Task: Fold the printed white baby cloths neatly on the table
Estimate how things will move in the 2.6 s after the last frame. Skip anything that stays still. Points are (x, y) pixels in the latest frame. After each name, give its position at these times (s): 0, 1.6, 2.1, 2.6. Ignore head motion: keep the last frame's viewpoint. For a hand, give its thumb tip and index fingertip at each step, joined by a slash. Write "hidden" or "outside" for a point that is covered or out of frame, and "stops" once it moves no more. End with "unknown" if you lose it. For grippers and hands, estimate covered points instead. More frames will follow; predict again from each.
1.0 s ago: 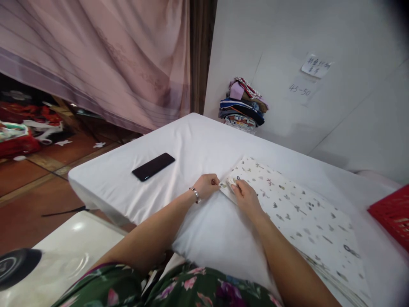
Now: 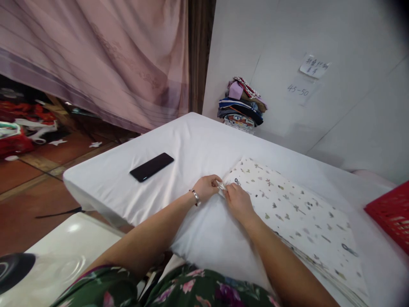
printed white baby cloth: (289, 215) (274, 196) stops
right hand: (225, 191)/(226, 194) (335, 285)/(333, 268) (362, 281)/(362, 293) (361, 278)/(353, 285)

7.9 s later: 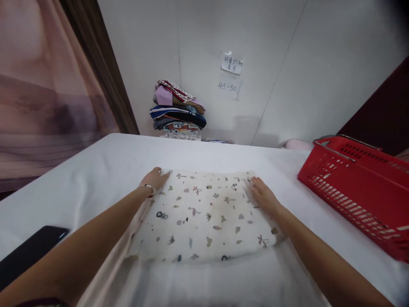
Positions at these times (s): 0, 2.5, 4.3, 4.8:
printed white baby cloth: (206, 213) (213, 220) (206, 214) (205, 212)
left hand: (169, 173)/(161, 170) (134, 247)/(126, 267) (153, 220)/(148, 211) (152, 221)/(149, 209)

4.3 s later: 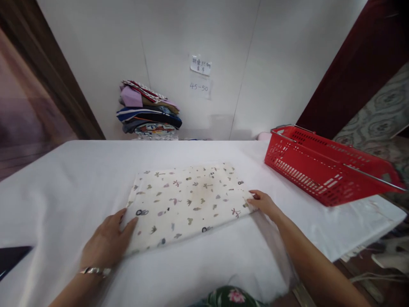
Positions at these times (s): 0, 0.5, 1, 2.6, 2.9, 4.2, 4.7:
printed white baby cloth: (187, 203) (186, 202) (197, 201) (188, 201) (189, 202) (194, 202) (195, 199)
left hand: (134, 217)/(127, 211) (133, 220)/(127, 211) (132, 221)/(129, 214) (138, 191)/(133, 189) (137, 200)/(131, 200) (138, 204)/(133, 208) (165, 174)/(160, 179)
right hand: (248, 198)/(248, 192) (252, 206)/(251, 195) unknown

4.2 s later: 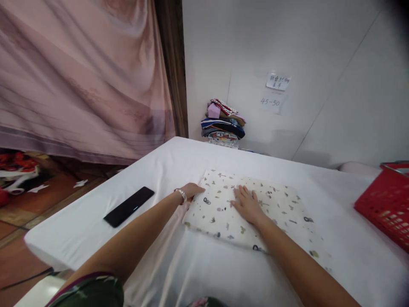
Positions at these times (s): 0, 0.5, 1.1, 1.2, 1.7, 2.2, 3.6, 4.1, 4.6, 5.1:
printed white baby cloth: (248, 211) (253, 208) (285, 221) (287, 220) (284, 219) (281, 217) (240, 191) (238, 185) stops
left hand: (206, 190)/(202, 192) (231, 175)/(225, 177) (317, 216)/(312, 215) (295, 214)/(295, 212) (275, 217)/(272, 206) (270, 208)/(269, 196) unknown
right hand: (233, 201)/(235, 190) (243, 185)/(237, 180) (317, 211)/(297, 214) (308, 216)/(299, 212) (310, 217)/(305, 216) (298, 195)/(304, 193) (269, 198)/(270, 195) (278, 186)/(275, 186) (275, 187)/(276, 191) (275, 186)/(274, 186)

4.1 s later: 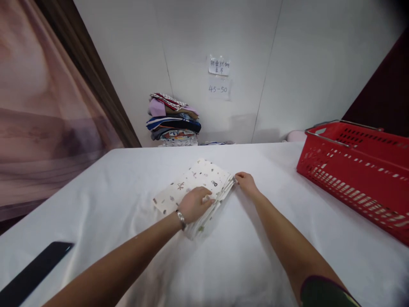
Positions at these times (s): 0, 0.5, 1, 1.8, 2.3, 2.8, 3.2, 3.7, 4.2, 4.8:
left hand: (214, 199)/(213, 195) (233, 178)/(225, 176) (226, 177)/(224, 174) (232, 176)/(228, 178) (228, 174)/(227, 177) (231, 177)/(229, 178) (229, 175)/(227, 178) (232, 176)/(231, 177) (229, 187)/(228, 181) (220, 195)/(223, 187)

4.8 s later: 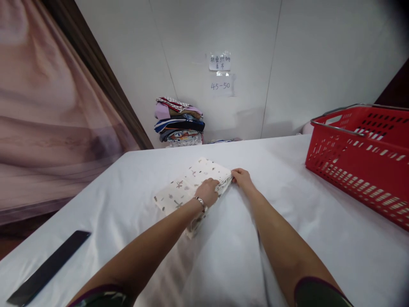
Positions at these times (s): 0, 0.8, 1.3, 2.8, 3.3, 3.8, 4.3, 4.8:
printed white baby cloth: (194, 189) (194, 189) (195, 192) (196, 193) (196, 193) (195, 192) (185, 196) (186, 196)
left hand: (215, 193)/(219, 186) (199, 214)/(206, 199) (191, 230)/(197, 219) (184, 187)/(184, 187) (179, 181)/(179, 180) (180, 176)/(180, 181) (172, 179)/(169, 183) (173, 178)/(169, 183)
right hand: (232, 172)/(231, 174) (230, 172)/(230, 169) (230, 173)/(230, 171) (215, 198)/(217, 200) (214, 197)/(216, 200) (216, 200)/(218, 206) (206, 198)/(208, 202) (206, 194)/(209, 200)

